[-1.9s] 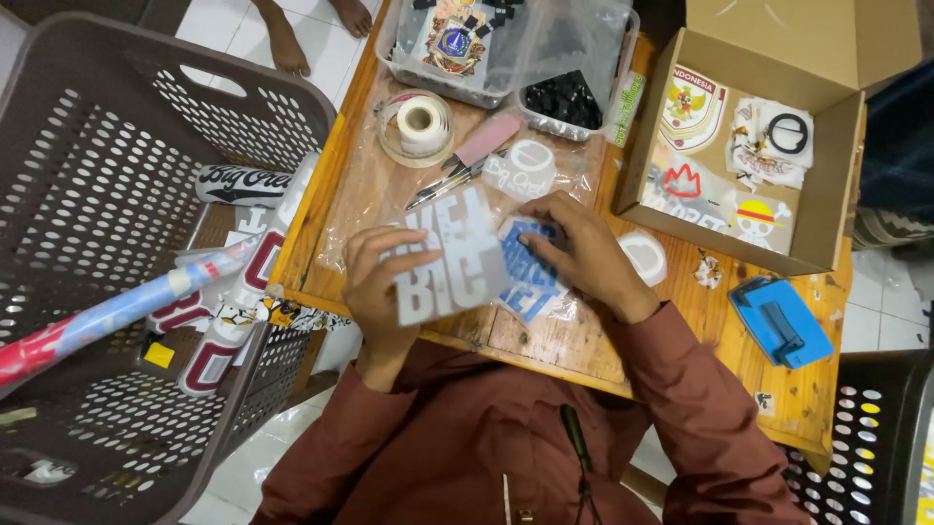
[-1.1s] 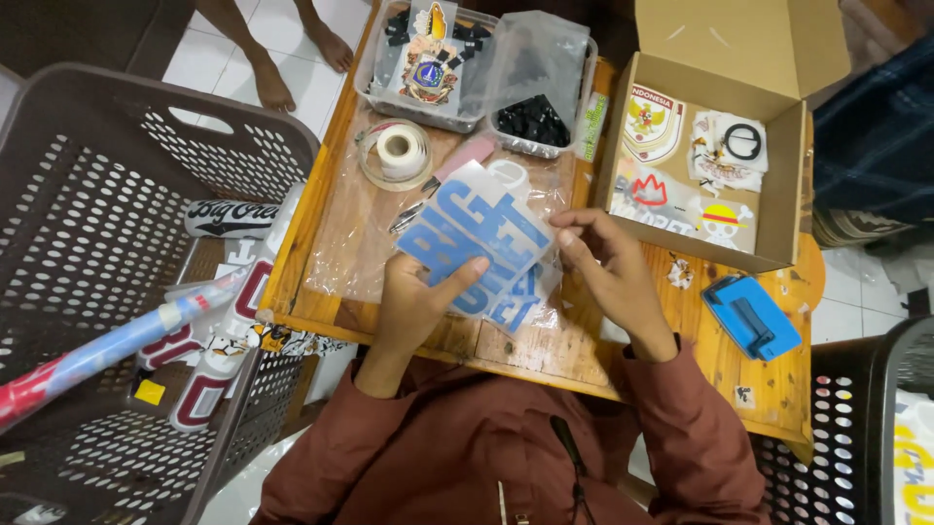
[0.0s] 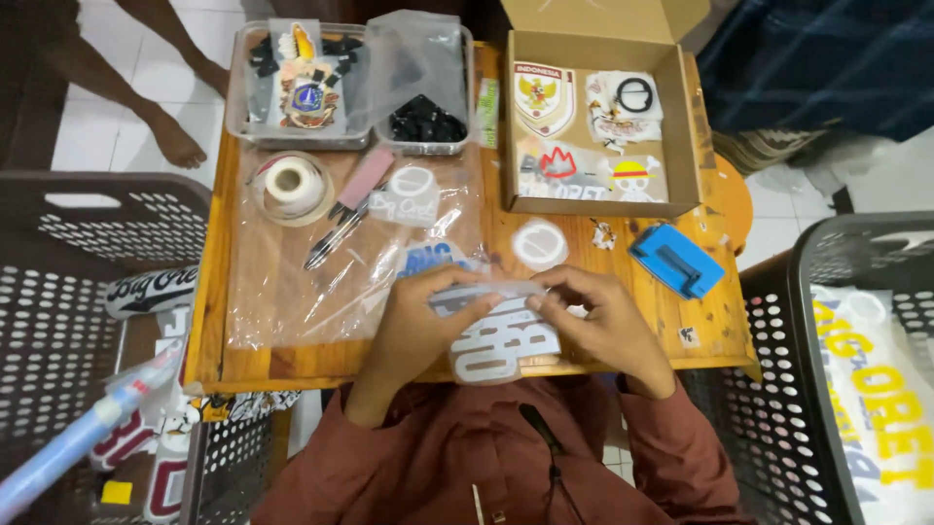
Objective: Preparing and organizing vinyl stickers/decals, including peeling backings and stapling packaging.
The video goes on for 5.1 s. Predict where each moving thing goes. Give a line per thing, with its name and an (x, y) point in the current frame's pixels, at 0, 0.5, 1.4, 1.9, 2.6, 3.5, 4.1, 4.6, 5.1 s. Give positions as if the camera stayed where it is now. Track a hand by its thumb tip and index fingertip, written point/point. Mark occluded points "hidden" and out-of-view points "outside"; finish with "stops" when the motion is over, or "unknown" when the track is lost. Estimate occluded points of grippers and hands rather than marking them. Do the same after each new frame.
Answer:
large BIG ORET sticker, white on one side and blue on the other: (496, 324) (515, 317) (524, 332) (526, 324) (532, 331) (519, 340) (522, 334) (518, 336) (511, 336)
blue hole punch: (677, 261) (680, 255) (619, 286) (617, 307) (615, 320) (611, 308) (604, 307) (606, 302) (601, 297)
left hand: (499, 305)/(490, 284) (509, 284)/(507, 284) (541, 301)/(552, 291) (537, 308)/(549, 297) (535, 329)/(541, 322) (543, 321)/(544, 319) (537, 318)/(546, 317) (536, 320)/(548, 315) (532, 317)/(547, 307)
right hand: (534, 305)/(524, 285) (679, 256)/(696, 244) (608, 325)/(629, 246) (608, 346)/(638, 269) (619, 331)/(640, 285) (606, 351)/(614, 273) (594, 338)/(607, 272) (599, 337)/(608, 269) (598, 328)/(600, 264)

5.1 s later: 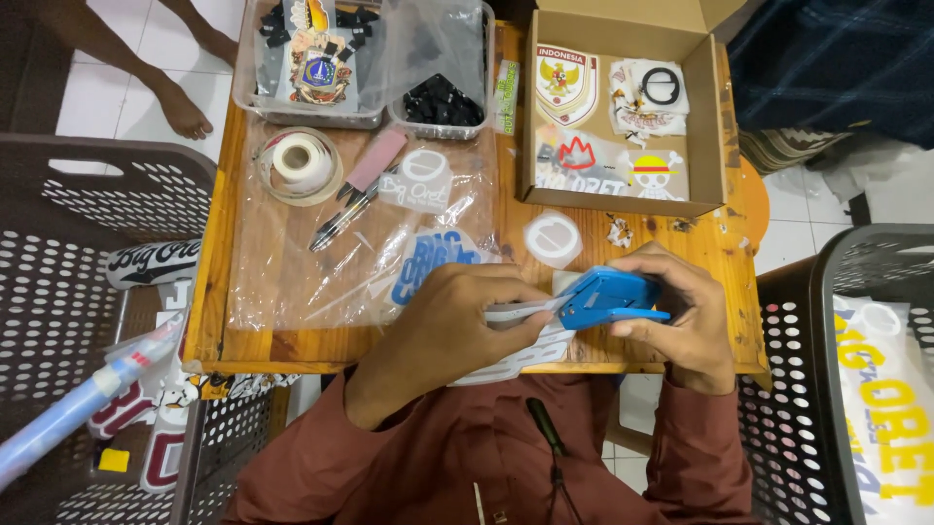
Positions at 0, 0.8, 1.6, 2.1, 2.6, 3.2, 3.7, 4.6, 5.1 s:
large BIG ORET sticker, white on one side and blue on the other: (520, 335) (520, 313) (505, 296) (488, 317) (351, 298) (413, 362) (411, 359) (378, 304) (308, 262)
medium blue BIG ORET sticker: (433, 274) (433, 274) (433, 274) (433, 274) (433, 274) (433, 274) (433, 274) (453, 294) (449, 267)
small blue BIG ORET sticker: (442, 252) (442, 252) (442, 252) (442, 252) (442, 252) (442, 252) (442, 252) (462, 260) (475, 238)
blue hole punch: (611, 299) (595, 300) (585, 290) (662, 275) (702, 281) (691, 286) stops
left hand: (542, 318)/(559, 308) (576, 362)/(561, 249) (521, 293)/(519, 283) (503, 287)/(495, 281) (324, 273)/(313, 264) (392, 361)/(390, 345) (386, 351)/(386, 334) (347, 294)/(340, 282) (266, 263)/(252, 256)
right hand: (606, 330)/(612, 265) (592, 330)/(600, 273) (580, 304)/(594, 277) (668, 276)/(686, 235) (707, 265)/(710, 268) (465, 282)/(469, 249) (439, 282)/(453, 234) (458, 280)/(457, 259) (463, 260)/(468, 236)

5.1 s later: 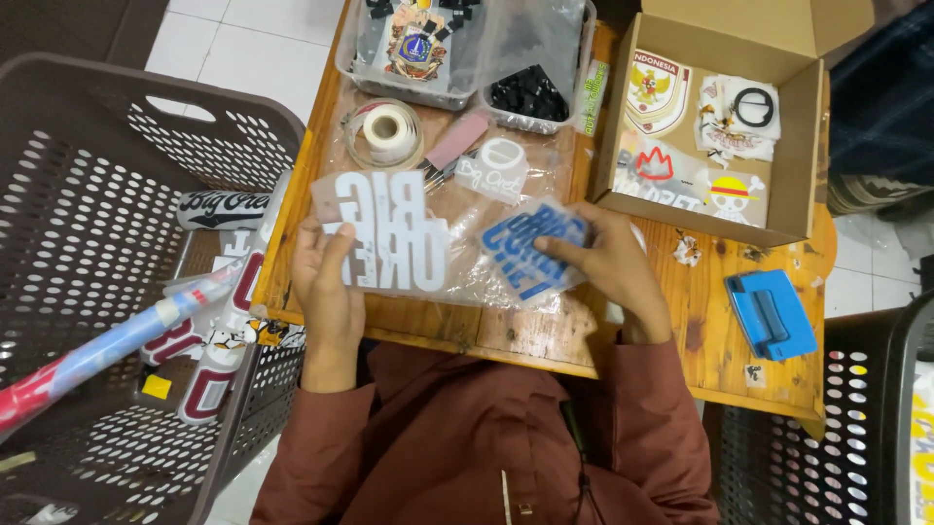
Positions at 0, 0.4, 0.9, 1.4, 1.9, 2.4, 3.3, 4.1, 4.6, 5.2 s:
large BIG ORET sticker, white on one side and blue on the other: (385, 230) (419, 235) (474, 239) (492, 264) (490, 264) (483, 259) stops
medium blue BIG ORET sticker: (528, 257) (557, 259) (527, 247) (507, 265) (503, 265) (499, 258) (495, 247) (488, 248) (485, 250) (481, 244)
small blue BIG ORET sticker: (547, 233) (584, 233) (546, 223) (520, 240) (515, 237) (514, 233) (522, 224) (515, 224) (512, 225) (500, 223)
left hand: (348, 224)/(335, 216) (391, 236)/(369, 214) (461, 233)/(477, 216) (489, 251)/(492, 247) (480, 246)/(483, 249) (467, 236)/(471, 235) (464, 234)/(458, 202) (456, 233)/(464, 225) stops
right hand: (531, 253)/(539, 230) (565, 257)/(572, 229) (537, 246)/(526, 218) (514, 256)/(501, 233) (506, 247)/(497, 222) (506, 238)/(500, 209) (515, 221)/(517, 197) (504, 225)/(507, 196) (507, 230)/(507, 206) (494, 226)/(504, 198)

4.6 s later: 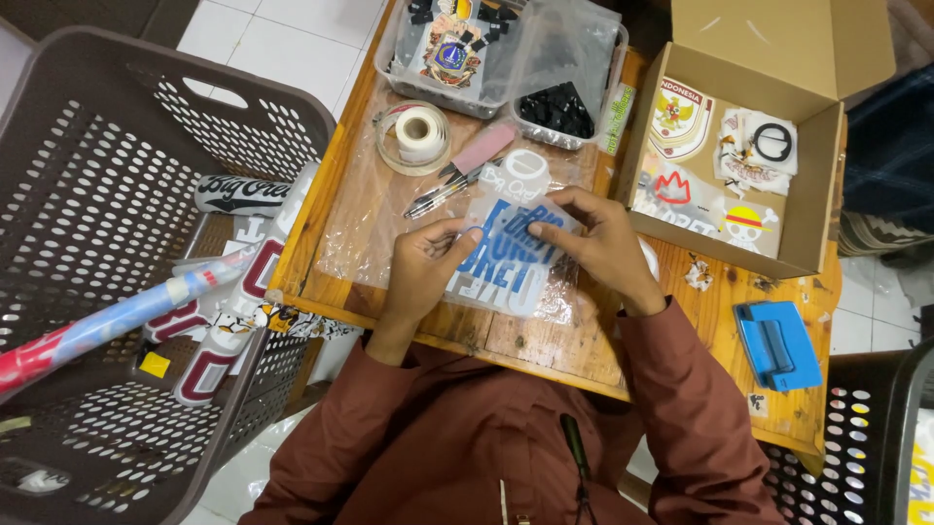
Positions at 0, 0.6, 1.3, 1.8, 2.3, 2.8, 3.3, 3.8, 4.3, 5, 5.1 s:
large BIG ORET sticker, white on one side and blue on the other: (499, 262) (499, 262) (499, 262) (499, 267) (503, 270) (503, 269) (510, 276) (518, 270) stops
small blue BIG ORET sticker: (534, 232) (522, 229) (520, 228) (514, 241) (515, 242) (515, 241) (521, 245) stops
left hand: (476, 236)/(480, 225) (482, 235)/(486, 227) (475, 229)/(491, 231) (477, 232)/(493, 236) (485, 237)/(501, 237) (485, 236)/(501, 236) (498, 245)/(502, 238) (489, 238)/(486, 233) (499, 234)/(486, 210) (295, 31)/(310, 78) (302, 9)/(318, 49)
right hand: (528, 236)/(531, 213) (516, 232)/(528, 205) (518, 226)/(529, 205) (505, 234)/(511, 208) (502, 230)/(507, 213) (501, 232)/(512, 212) (509, 241)/(512, 213) (513, 239)/(517, 212) (623, 214)/(614, 202) (927, 211)/(897, 227) outside/(905, 200)

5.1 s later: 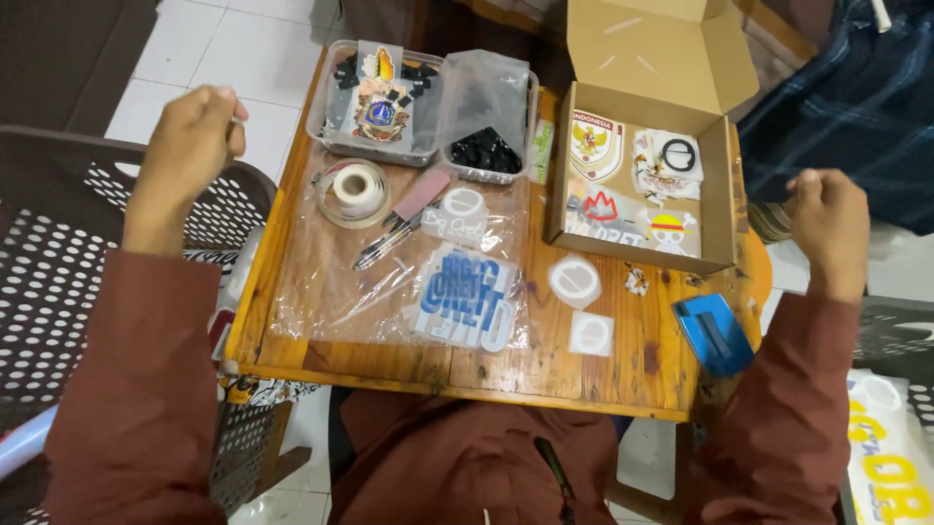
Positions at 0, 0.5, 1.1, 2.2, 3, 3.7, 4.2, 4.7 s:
medium blue BIG ORET sticker: (463, 296) (463, 296) (463, 296) (463, 296) (480, 209) (635, 67) (500, 256) (557, 238)
left hand: (224, 91)/(245, 124) (285, 79)/(296, 105) (282, 86)/(290, 136) (471, 318)/(456, 253) (464, 324)/(467, 292) (452, 312)/(459, 296) (485, 256)/(478, 225) (516, 225)/(516, 219)
right hand: (811, 174)/(790, 190) (808, 138)/(785, 149) (864, 158)/(833, 184) (501, 288)/(498, 260) (535, 202)/(541, 194) (691, 38)/(696, 73) (551, 233)/(563, 231) (600, 210)/(605, 201)

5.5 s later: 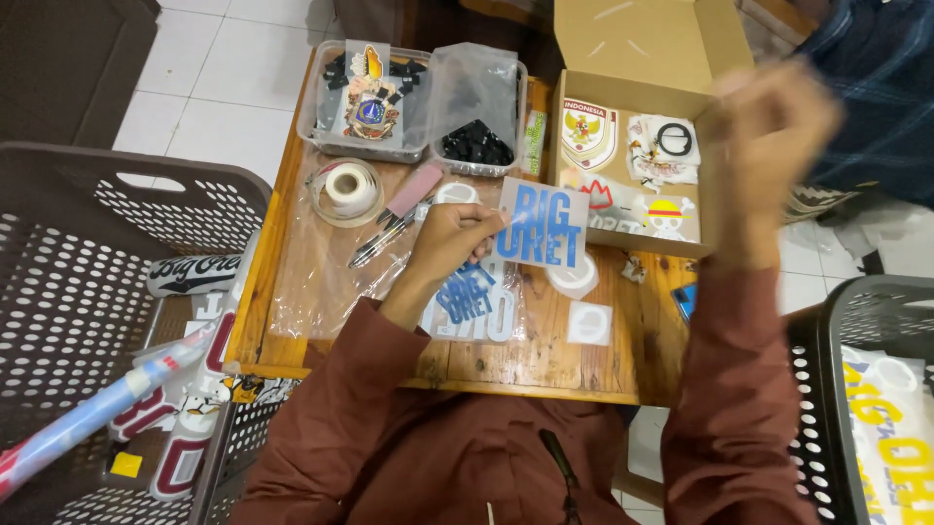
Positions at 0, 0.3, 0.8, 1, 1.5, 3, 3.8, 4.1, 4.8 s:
large BIG ORET sticker, white on one side and blue on the other: (476, 306) (476, 306) (476, 306) (476, 306) (476, 306) (451, 287) (445, 257) (461, 227) (475, 218)
medium blue BIG ORET sticker: (540, 225) (534, 224) (543, 225) (544, 220) (532, 217) (516, 268) (491, 308) stops
small blue BIG ORET sticker: (466, 292) (466, 292) (466, 292) (466, 292) (466, 292) (451, 258) (445, 238) (473, 200) (496, 185)
left hand: (505, 220)/(505, 230) (495, 220)/(497, 226) (503, 222)/(504, 228) (502, 220)/(504, 228) (454, 273)/(428, 245) (437, 278)/(432, 238) (436, 240)/(437, 235) (456, 190)/(450, 190) (453, 184)/(453, 166)

